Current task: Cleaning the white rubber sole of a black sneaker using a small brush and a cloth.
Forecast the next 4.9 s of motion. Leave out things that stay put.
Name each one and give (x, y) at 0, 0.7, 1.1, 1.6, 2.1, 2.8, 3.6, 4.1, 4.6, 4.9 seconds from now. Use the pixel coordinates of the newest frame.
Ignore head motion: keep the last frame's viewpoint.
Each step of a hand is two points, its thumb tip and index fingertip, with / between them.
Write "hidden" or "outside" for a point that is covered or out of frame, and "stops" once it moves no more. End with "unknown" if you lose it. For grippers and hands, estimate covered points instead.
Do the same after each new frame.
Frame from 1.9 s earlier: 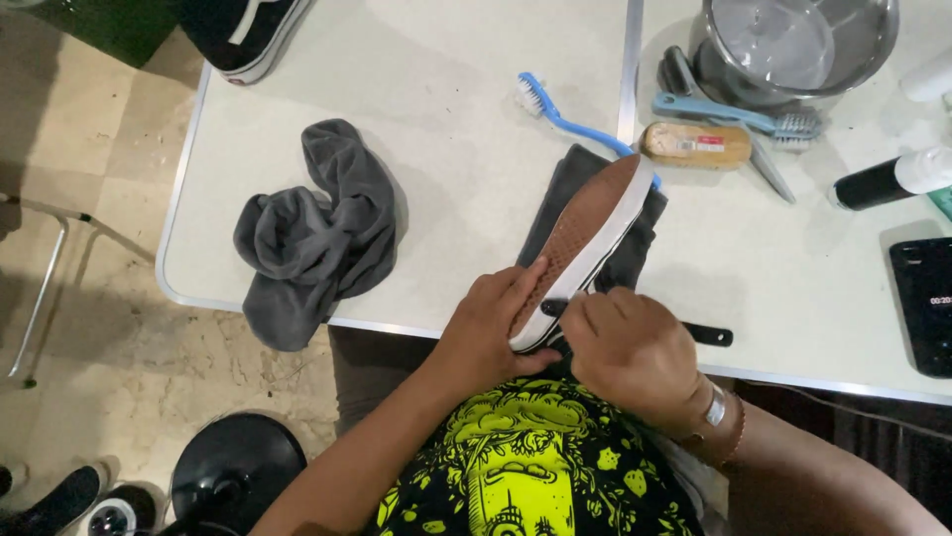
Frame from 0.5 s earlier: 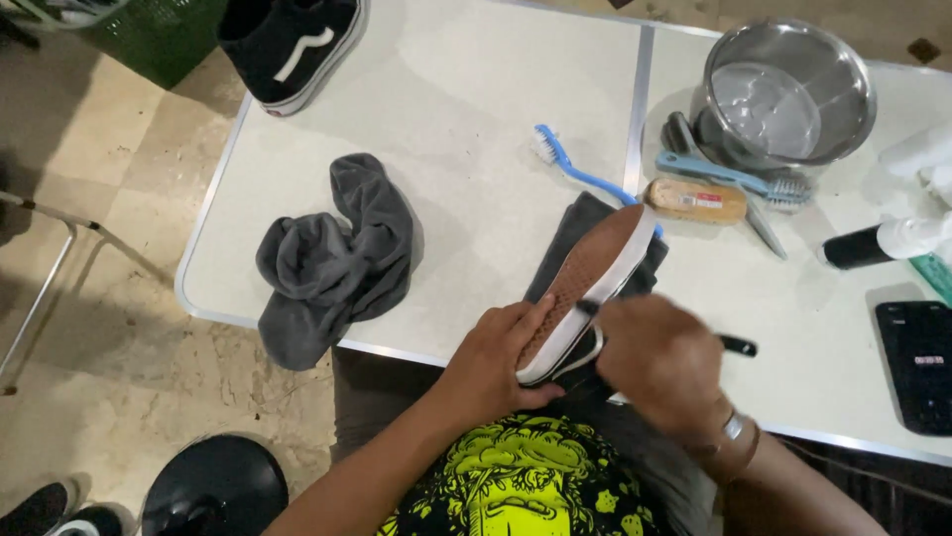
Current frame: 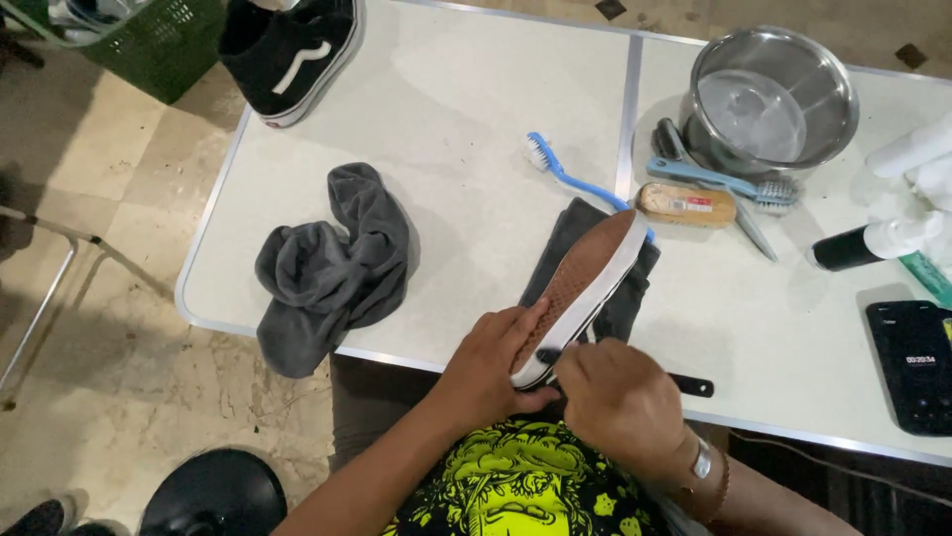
small black brush: (625, 371) (632, 367) (638, 360) (686, 317) (636, 348) (637, 357) (716, 295) (728, 307) (658, 329) (655, 332)
right hand: (601, 357)/(585, 376) (615, 303)/(622, 313) (591, 366)/(578, 352) (646, 310)/(623, 330) (593, 350)/(591, 328) (593, 348)/(592, 345) (655, 258)/(667, 287) (681, 285)/(689, 291) (646, 330)/(635, 294) (643, 332)/(631, 310)

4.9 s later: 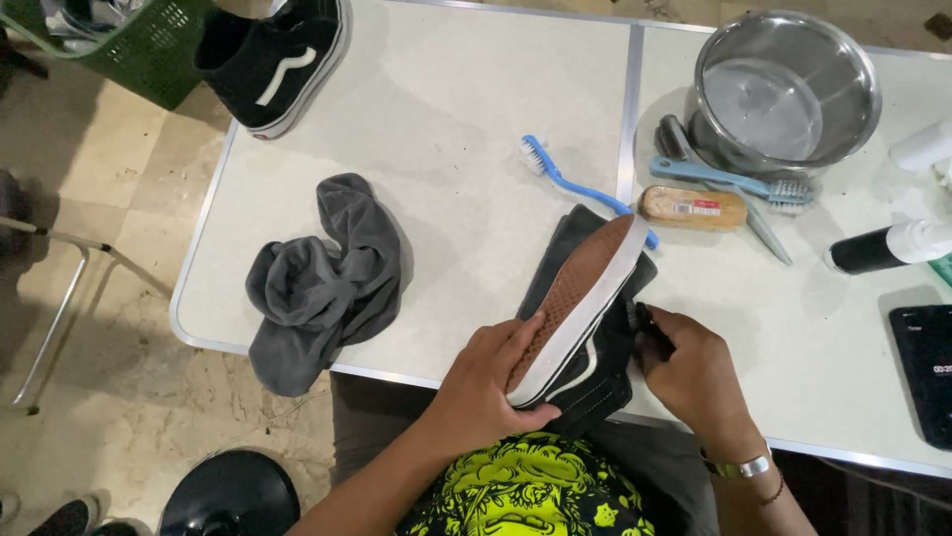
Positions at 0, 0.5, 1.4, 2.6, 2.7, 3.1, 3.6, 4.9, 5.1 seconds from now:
small black brush: (659, 339) (721, 313) (672, 329) (732, 227) (737, 222) (719, 231) (727, 229) (735, 238) (722, 236)
right hand: (647, 340)/(634, 317) (688, 298)/(695, 286) (627, 306)/(626, 311) (687, 223)/(684, 241) (690, 220)/(693, 234) (675, 222)/(676, 236) stops

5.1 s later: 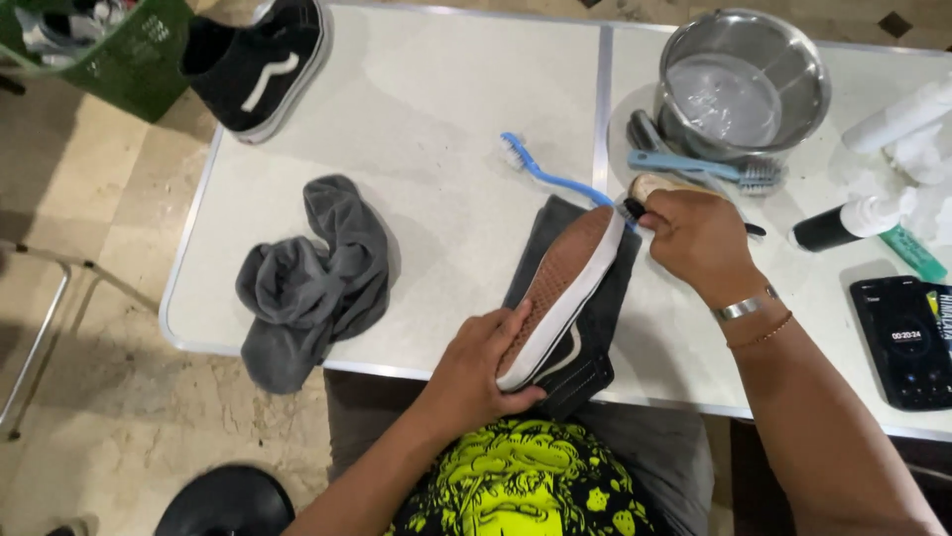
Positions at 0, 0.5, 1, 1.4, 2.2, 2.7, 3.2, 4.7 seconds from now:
black high-top sneaker with white and brown sole: (564, 308) (566, 305) (514, 281) (498, 289) (485, 309) (485, 280) (480, 289) (547, 332)
small black brush: (693, 219) (706, 237) (736, 301) (745, 302) stops
folded dark gray cloth: (576, 277) (576, 277) (576, 277) (579, 291) (511, 212) (480, 279) (476, 278) (568, 321)
left hand: (542, 399)/(527, 296) (541, 393)/(525, 298) (488, 356)/(466, 283) (465, 375)/(441, 295) (476, 370)/(452, 295) (477, 360)/(462, 315) (472, 354)/(452, 309) (593, 281)/(573, 198)
right hand: (644, 212)/(654, 220) (663, 224)/(665, 218) (724, 294)/(718, 282) (609, 265)/(646, 232) (539, 231)/(514, 208) (515, 336)/(459, 301) (470, 366)/(436, 337) (550, 338)/(598, 273)

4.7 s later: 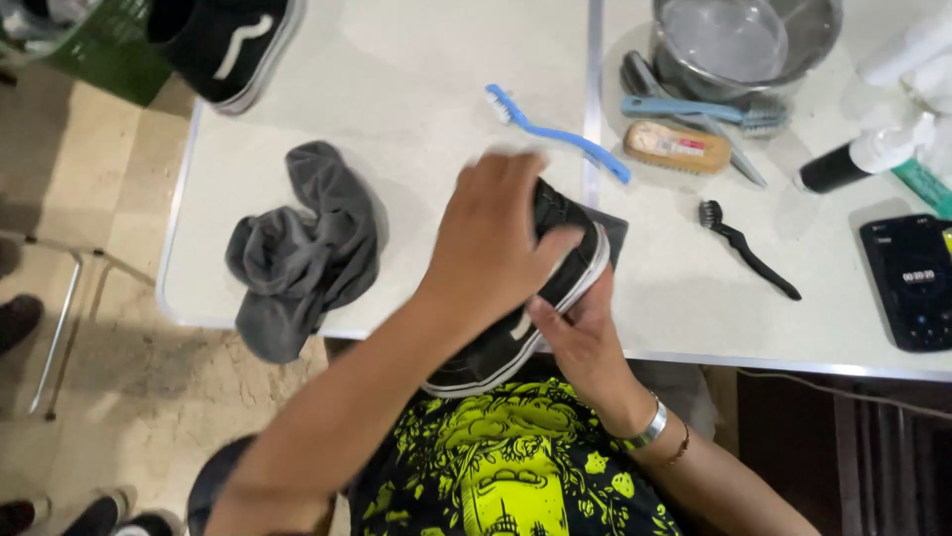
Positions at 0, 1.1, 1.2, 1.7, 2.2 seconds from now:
black high-top sneaker with white and brown sole: (533, 295) (480, 275) stops
small black brush: (748, 252) (714, 252) (684, 244) (625, 207) (630, 210)
left hand: (577, 239)/(550, 152) (511, 210)/(481, 229) (512, 212)/(487, 229) (514, 213)/(493, 228) (514, 218)/(485, 230)
right hand: (537, 301)/(585, 231) (691, 245)/(698, 234) (652, 242)/(660, 227) (586, 214)/(581, 233) (612, 214)/(595, 239)

